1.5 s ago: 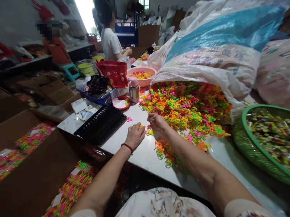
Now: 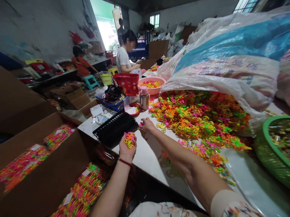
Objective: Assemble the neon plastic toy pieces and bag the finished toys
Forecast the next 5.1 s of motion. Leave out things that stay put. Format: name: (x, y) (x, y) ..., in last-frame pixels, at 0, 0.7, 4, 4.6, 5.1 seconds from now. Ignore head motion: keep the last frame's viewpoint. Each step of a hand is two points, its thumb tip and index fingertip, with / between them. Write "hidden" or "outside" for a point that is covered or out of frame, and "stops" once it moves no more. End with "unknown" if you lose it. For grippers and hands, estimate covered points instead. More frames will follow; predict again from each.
handful of neon plastic pieces: (130, 140) (136, 135) hidden hidden hidden
yellow plastic toy bicycle: hidden hidden (163, 128) (159, 133) (173, 145)
left hand: (128, 135)/(130, 133) (135, 130)/(139, 129) (162, 129)/(163, 125) (161, 134)/(156, 132) (170, 147)/(170, 148)
right hand: (140, 127)/(141, 122) (141, 134)/(138, 130) unknown

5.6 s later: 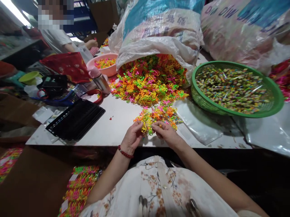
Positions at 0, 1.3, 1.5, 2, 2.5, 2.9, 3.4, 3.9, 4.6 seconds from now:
orange and yellow plastic toy bicycle: hidden hidden hidden hidden hidden (123, 107) (131, 119) (142, 125) (146, 125)
small bunch of striped toy pens: (156, 126) (156, 130) (155, 130) (154, 129) (163, 134) (159, 127) (153, 124) (149, 131) (153, 123)
left hand: (145, 123)/(143, 123) (144, 122)/(145, 126) (144, 122)/(145, 126) (142, 116)/(144, 121) (140, 97)/(138, 95) (126, 107)/(122, 105) (135, 122)/(136, 115) (138, 118)/(142, 119) (145, 121)/(145, 124)
right hand: (152, 125)/(152, 128) (151, 131)/(151, 134) (151, 132)/(149, 132) (155, 129)/(149, 126) (160, 132)/(158, 135) (155, 129)/(154, 130) (150, 127)/(150, 128) (149, 131)/(147, 130) (150, 124)/(150, 128)

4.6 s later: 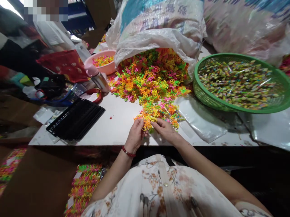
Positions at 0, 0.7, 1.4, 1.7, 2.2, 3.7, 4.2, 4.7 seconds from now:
pink plastic toy bicycle: hidden hidden hidden hidden hidden (125, 104) (120, 104) (118, 107)
small bunch of striped toy pens: (154, 122) (153, 126) (152, 127) (151, 127) (148, 128) hidden hidden hidden
left hand: (145, 120)/(145, 122) (146, 122)/(144, 120) (142, 120)/(142, 121) (142, 121)/(142, 120) (139, 121)/(139, 120) (129, 102)/(124, 101) (124, 101)/(120, 103) (114, 101)/(116, 104)
right hand: (150, 123)/(151, 127) (151, 127)/(149, 126) (149, 129)/(149, 126) (149, 129)/(149, 127) (147, 132)/(144, 129) unknown

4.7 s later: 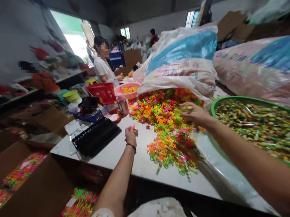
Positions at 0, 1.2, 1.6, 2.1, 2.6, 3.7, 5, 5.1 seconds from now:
pink plastic toy bicycle: (135, 131) (138, 140) (140, 149) (151, 155) (151, 158) (155, 161) (158, 163) (158, 163)
bunch of striped toy pens: (187, 109) (153, 138) (160, 152) (161, 160) (168, 157) (172, 162) (174, 164) (174, 164)
left hand: (133, 125)/(133, 128) (138, 142)/(135, 140) (140, 150)/(137, 148) (151, 153)/(147, 151) (153, 152)/(150, 149) (153, 150)/(153, 154) (155, 152)/(154, 156) (155, 152)/(154, 156)
right hand: (171, 119)/(171, 112) (148, 140)/(150, 141) (155, 151)/(157, 150) (155, 162)/(152, 159) (160, 157)/(158, 154) (163, 158)/(162, 160) (165, 160)/(163, 161) (164, 161)/(162, 160)

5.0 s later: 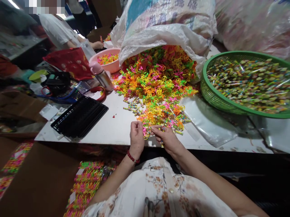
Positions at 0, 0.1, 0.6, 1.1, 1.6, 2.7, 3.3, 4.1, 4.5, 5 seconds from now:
orange and magenta plastic toy bicycle: hidden hidden hidden hidden hidden (139, 117) (142, 123) (146, 128) stops
bunch of striped toy pens: (161, 130) (160, 130) (155, 134) (161, 121) (162, 138) (144, 126) (156, 126) (155, 130) (155, 131) (154, 132)
left hand: (141, 122)/(141, 126) (141, 122)/(141, 126) (139, 122)/(139, 127) (135, 110)/(137, 113) (130, 85)/(129, 84) (135, 115)/(138, 115) (143, 123)/(140, 120) (147, 121)/(145, 122) (145, 121)/(143, 127) (146, 118)/(146, 123)
right hand: (151, 128)/(150, 129) (151, 129)/(150, 128) (148, 133)/(145, 133) (159, 125)/(155, 114) (154, 129)/(152, 122) (145, 130)/(135, 125) (151, 127)/(148, 124) (155, 132)/(149, 126) (153, 132)/(147, 128) (155, 134)/(146, 129)

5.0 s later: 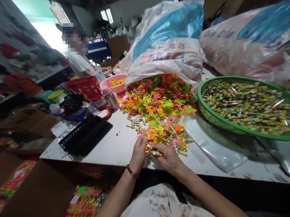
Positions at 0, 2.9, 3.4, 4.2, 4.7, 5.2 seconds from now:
orange and magenta plastic toy bicycle: (148, 148) hidden hidden (152, 158) (153, 159) (155, 159)
bunch of striped toy pens: (155, 152) hidden hidden (168, 162) (168, 164) (167, 169)

